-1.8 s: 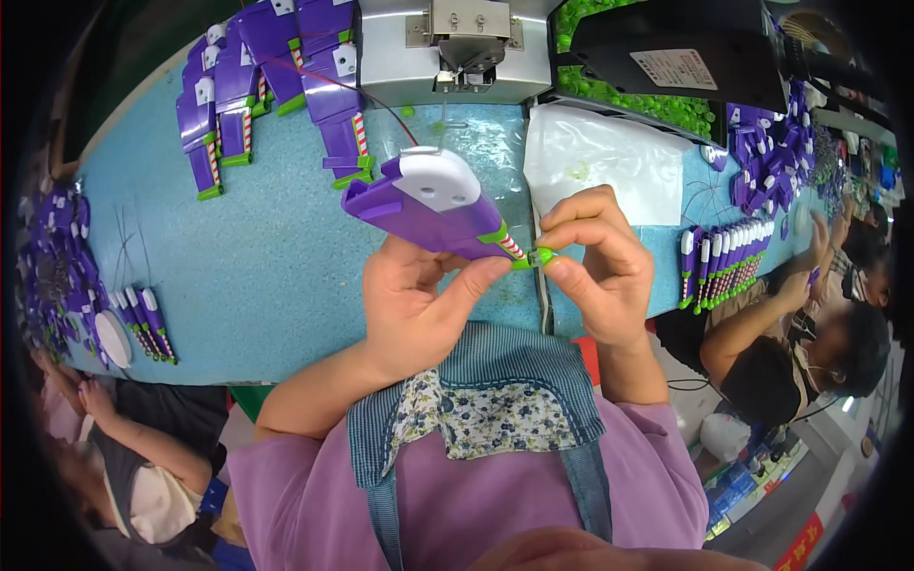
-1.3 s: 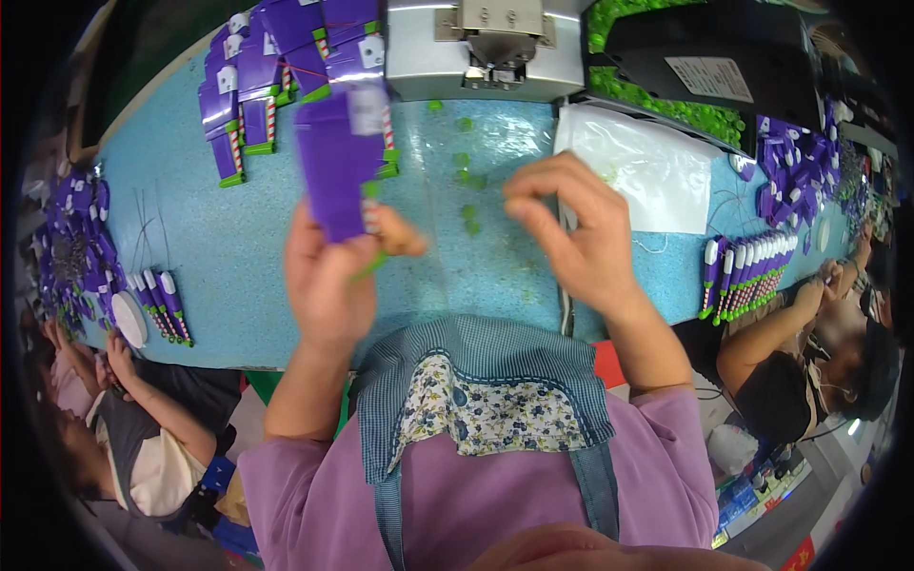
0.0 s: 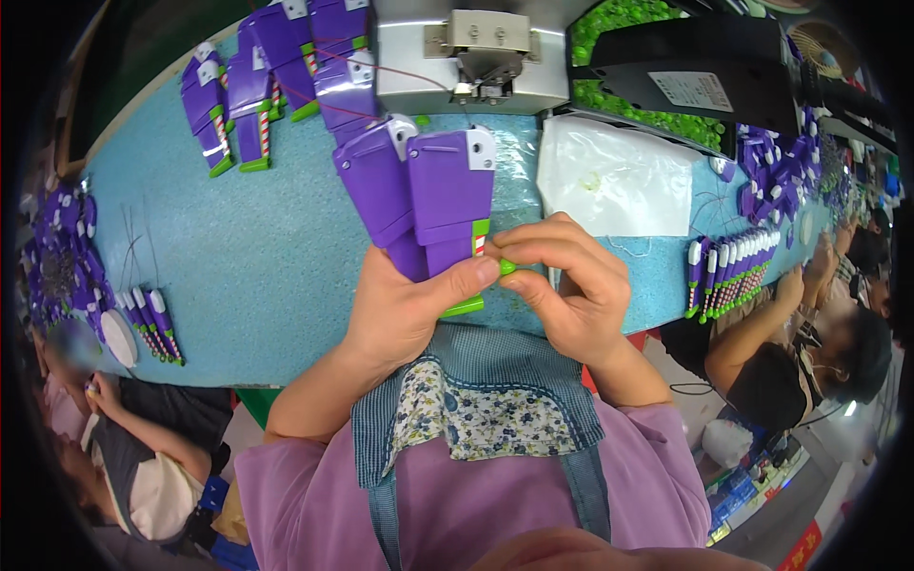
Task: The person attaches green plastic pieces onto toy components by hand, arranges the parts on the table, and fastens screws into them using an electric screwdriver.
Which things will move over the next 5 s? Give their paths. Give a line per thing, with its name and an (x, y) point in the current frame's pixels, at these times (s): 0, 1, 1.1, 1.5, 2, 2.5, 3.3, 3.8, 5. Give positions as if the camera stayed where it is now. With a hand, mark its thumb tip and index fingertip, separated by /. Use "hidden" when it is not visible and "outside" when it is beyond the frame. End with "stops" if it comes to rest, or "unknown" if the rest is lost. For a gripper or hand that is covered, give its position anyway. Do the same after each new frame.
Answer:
purple toy wing: (380, 193) (356, 234) (355, 239) (288, 230) (150, 131) (322, 198) (339, 186) (303, 223) (159, 81)
purple toy wing: (451, 207) (452, 193) (454, 197) (320, 222) (166, 126) (351, 195) (379, 192) (369, 242) (174, 76)
purple toy wing: (206, 114) (206, 114) (206, 114) (206, 114) (203, 104) (431, 197) (482, 183) (454, 190) (187, 75)
small green plastic cap: (506, 267) (559, 265) (541, 269) (436, 250) hidden hidden hidden hidden hidden
small green plastic cap: hidden hidden hidden (440, 193) (440, 193) (504, 258) (624, 168) (568, 260) hidden
left hand: (488, 271)/(477, 230) (502, 275)/(490, 237) (500, 274)/(489, 238) (415, 263)/(409, 214) (222, 139)/(192, 156) (455, 261)/(445, 220) (445, 242)/(453, 208) (500, 266)/(486, 237) (224, 93)/(199, 120)
right hand: (499, 279)/(511, 251) (551, 278)/(555, 253) (538, 278)/(544, 257) (500, 246)/(504, 235) (468, 182)/(461, 174) (502, 268)/(508, 240) (633, 183)/(640, 171) (560, 274)/(565, 249) (472, 231)/(464, 220)

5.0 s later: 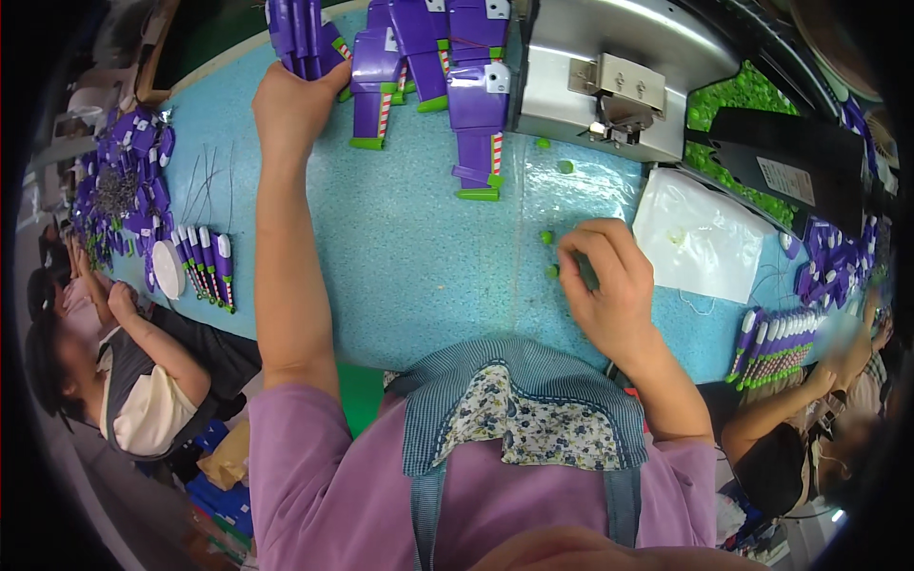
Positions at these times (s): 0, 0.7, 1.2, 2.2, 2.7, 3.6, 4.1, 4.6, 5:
purple toy wing: (280, 31) (440, 190) (412, 178) (402, 251) (277, 123) hidden hidden hidden hidden
purple toy wing: (297, 31) (463, 203) (436, 197) (440, 262) (305, 120) hidden hidden hidden hidden
purple toy wing: (313, 34) (505, 220) (496, 231) (511, 290) (337, 114) hidden hidden hidden hidden
purple toy wing: (333, 50) (570, 214) (586, 220) (585, 233) (381, 108) hidden hidden hidden hidden
purple toy wing: (374, 83) (374, 83) (374, 83) (374, 83) (374, 83) (374, 83) (406, 150) (576, 221) (600, 212)
small green plastic cap: hidden (597, 300) (686, 251) (612, 306) (416, 222) hidden hidden hidden hidden
small green plastic cap: (566, 167) (566, 167) (566, 167) (566, 167) (566, 167) (616, 211) (609, 275) (605, 302) (708, 242)
left hand: (347, 63)/(315, 81) (577, 295)/(569, 244) (542, 278)/(539, 234) (586, 301)/(580, 272) (399, 198)/(418, 154) (382, 49)/(346, 52) (426, 196)/(439, 194) (590, 292)/(578, 244) (583, 270)/(595, 243)
right hand: (567, 258)/(565, 246) (589, 309)/(607, 287) (687, 261)/(697, 251) (600, 324)/(616, 301) (583, 222)/(588, 202) (610, 220)/(615, 206) (606, 281)/(610, 265) (599, 309)/(631, 289) (698, 255)/(712, 247)

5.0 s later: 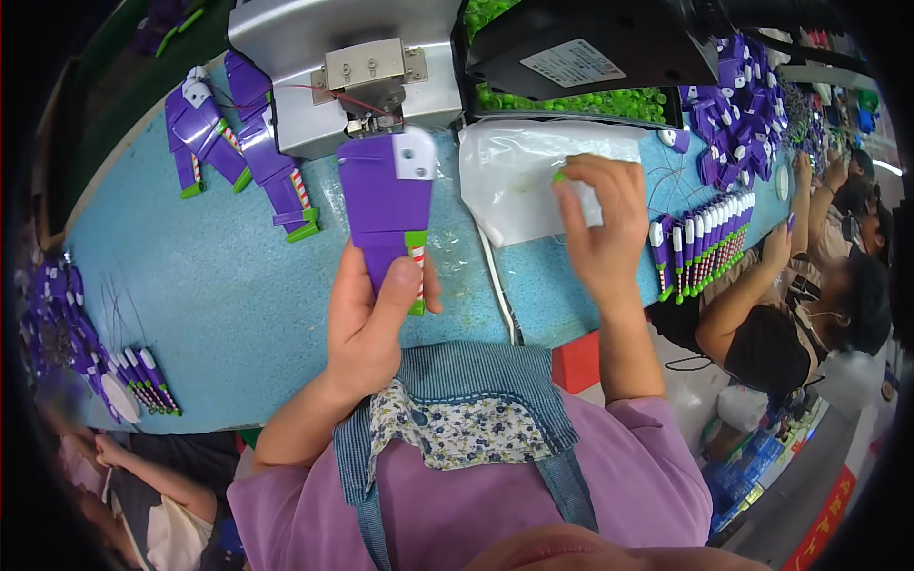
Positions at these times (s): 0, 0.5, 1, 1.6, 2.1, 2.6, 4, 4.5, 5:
purple toy wing: (388, 207) (370, 232) (363, 255) (217, 197) (222, 254) (315, 234) (273, 300) (165, 284) (183, 142)
purple toy wing: (277, 168) (277, 168) (277, 168) (274, 167) (292, 255) (375, 256) (352, 244) (206, 274) (204, 136)
purple toy wing: (207, 131) (207, 131) (207, 131) (207, 131) (207, 131) (207, 131) (207, 131) (207, 131) (227, 132)
small green plastic cap: (558, 177) (525, 237) (461, 288) hidden hidden hidden hidden hidden hidden
small green plastic cap: hidden hidden hidden hidden hidden (436, 292) (453, 297) (296, 297) hidden
small green plastic cap: (376, 244) (376, 244) (376, 244) (376, 244) (376, 244) (376, 244) (376, 244) (376, 244) (405, 252)
left hand: (404, 268)/(415, 234) (438, 290)/(414, 240) (433, 304)/(408, 261) (295, 209)/(265, 221) (337, 286)/(337, 256) (421, 288)/(419, 265) (415, 297)/(394, 266) (255, 277)/(268, 254) (243, 149)/(217, 162)
right hand: (557, 193)/(568, 180) (523, 250)/(525, 230) (462, 303)/(473, 284) (415, 276)/(403, 268) (446, 288)/(432, 268) (440, 304)/(445, 279) (456, 311)/(462, 290) (410, 263)/(408, 243) (424, 257)/(409, 241)

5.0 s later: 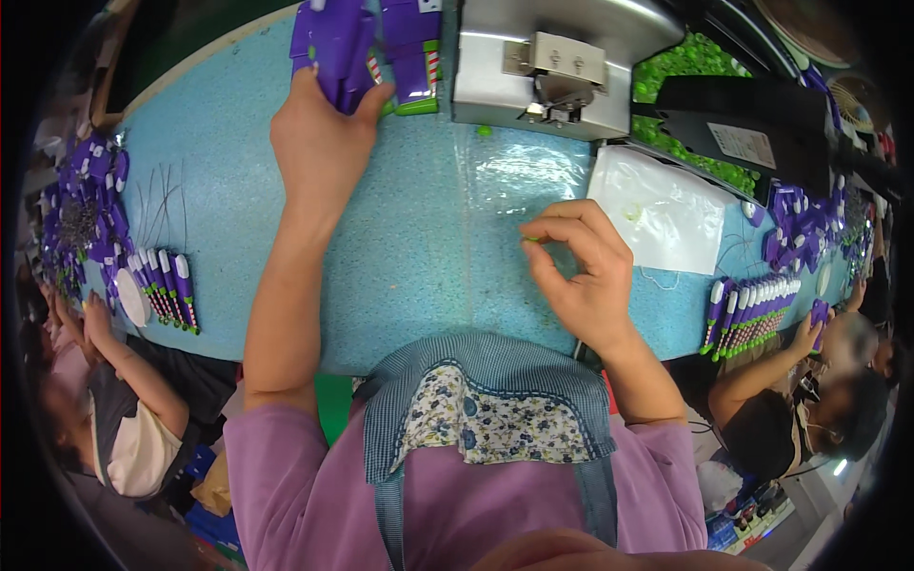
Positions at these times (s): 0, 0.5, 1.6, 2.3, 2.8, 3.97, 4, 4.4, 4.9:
purple toy wing: (326, 50) (368, 178) (363, 203) (340, 182) (227, 51) (341, 193) (341, 187) (351, 186) (332, 240)
purple toy wing: (346, 54) (415, 215) (432, 239) (385, 225) (244, 53) (370, 206) (373, 201) (387, 203) (376, 238)
purple toy wing: (366, 60) (489, 217) (524, 198) (483, 207) (259, 57) (428, 232) (430, 233) (452, 223) (439, 252)
purple toy wing: (303, 43) (303, 43) (303, 43) (303, 43) (317, 47) (532, 221) (534, 218) (543, 202) (519, 195)
small green plastic cap: (528, 240) (546, 277) (639, 270) (547, 294) hidden hidden hidden hidden hidden
small green plastic cap: (484, 130) (484, 130) hidden hidden hidden (629, 247) (650, 231) (676, 215) (575, 291)
left hand: (376, 83)/(343, 86) (513, 275)/(509, 240) (541, 272)/(535, 247) (497, 280)/(494, 244) (320, 88)/(300, 88) (505, 280)/(504, 237) (493, 274)/(494, 234) (499, 270)/(505, 230) (524, 286)/(516, 236)
right hand: (535, 250)/(530, 231) (541, 286)/(565, 254) (625, 278)/(636, 257) (546, 298)/(556, 288) (509, 168)/(493, 140) (621, 260)/(632, 241) (644, 243)/(655, 228) (674, 225)/(682, 212) (564, 305)/(571, 282)

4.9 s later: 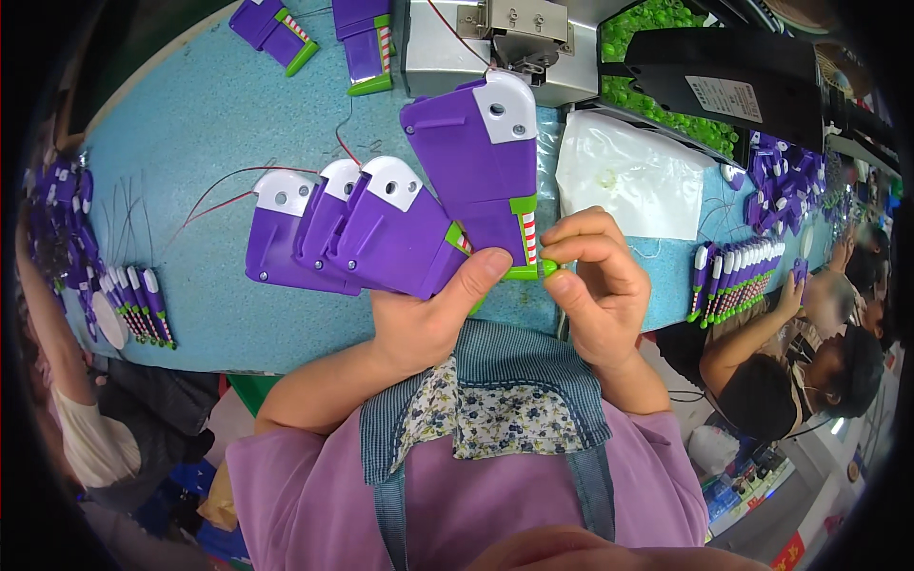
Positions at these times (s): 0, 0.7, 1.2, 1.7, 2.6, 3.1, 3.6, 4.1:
purple toy wing: (286, 236) (251, 148) (234, 2) (141, 71) (318, 177) (342, 149) (283, 226) (279, 273)
purple toy wing: (331, 228) (280, 152) outside (165, 56) (357, 191) (372, 167) (332, 221) (335, 262)
purple toy wing: (397, 236) (310, 156) outside (185, 41) (391, 199) (401, 184) (374, 219) (382, 261)
purple toy wing: (478, 164) (364, 147) outside (199, 33) (420, 201) (454, 187) (413, 220) (425, 261)
purple toy wing: (274, 31) (274, 31) (289, 44) (257, 11) (511, 181) (569, 189) (498, 152) (503, 175)
small green plastic cap: (550, 266) (414, 270) hidden hidden hidden hidden hidden hidden
small green plastic cap: hidden hidden hidden hidden (530, 276) (652, 177) (594, 250) (538, 279)
left hand: (494, 264)/(481, 211) (396, 246)/(409, 194) (300, 32)/(257, 55) (265, 41)/(265, 31) (509, 279)/(504, 222) (500, 265)/(497, 215) (492, 245)/(480, 209) (495, 262)/(494, 242)
right hand: (539, 281)/(546, 256) (660, 159)/(666, 142) (669, 121)/(671, 99) (714, 155)/(720, 143) (524, 287)/(554, 253) (652, 188)/(663, 179) (587, 267)/(590, 241) (532, 293)/(540, 267)

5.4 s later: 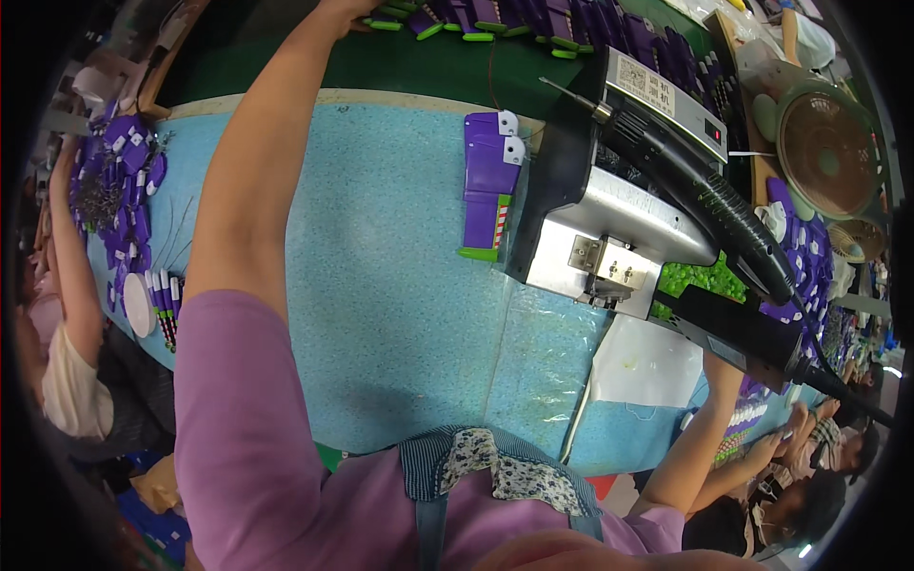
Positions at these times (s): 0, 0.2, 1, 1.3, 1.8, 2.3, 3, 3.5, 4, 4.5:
purple toy wing: (490, 193) (490, 193) (530, 375) (530, 378) (559, 364) (537, 383) (547, 374) (408, 235) (418, 129) (496, 367)
purple toy wing: (487, 124) (487, 124) (487, 124) (487, 124) (487, 124) (487, 124) (487, 124) (487, 124) (467, 150) (549, 378)
small green plastic cap: hidden hidden (560, 427) (551, 432) (660, 355) (605, 427) (587, 425) (421, 308) hidden hidden
left hand: outside/(381, 2) outside (530, 407)/(523, 376) (542, 428)/(537, 391) (532, 402)/(550, 379) (556, 435)/(562, 401) (562, 426)/(563, 391) (432, 272)/(434, 266) (481, 188)/(451, 174) (548, 427)/(550, 402)
right hand: (707, 323)/(717, 304) (716, 318)/(727, 300) (556, 428)/(581, 411) (546, 436)/(567, 420) (659, 366)/(670, 360) (599, 433)/(607, 414) (575, 435)/(588, 427) (707, 312)/(715, 302) (717, 289)/(725, 274) (567, 433)/(593, 415)

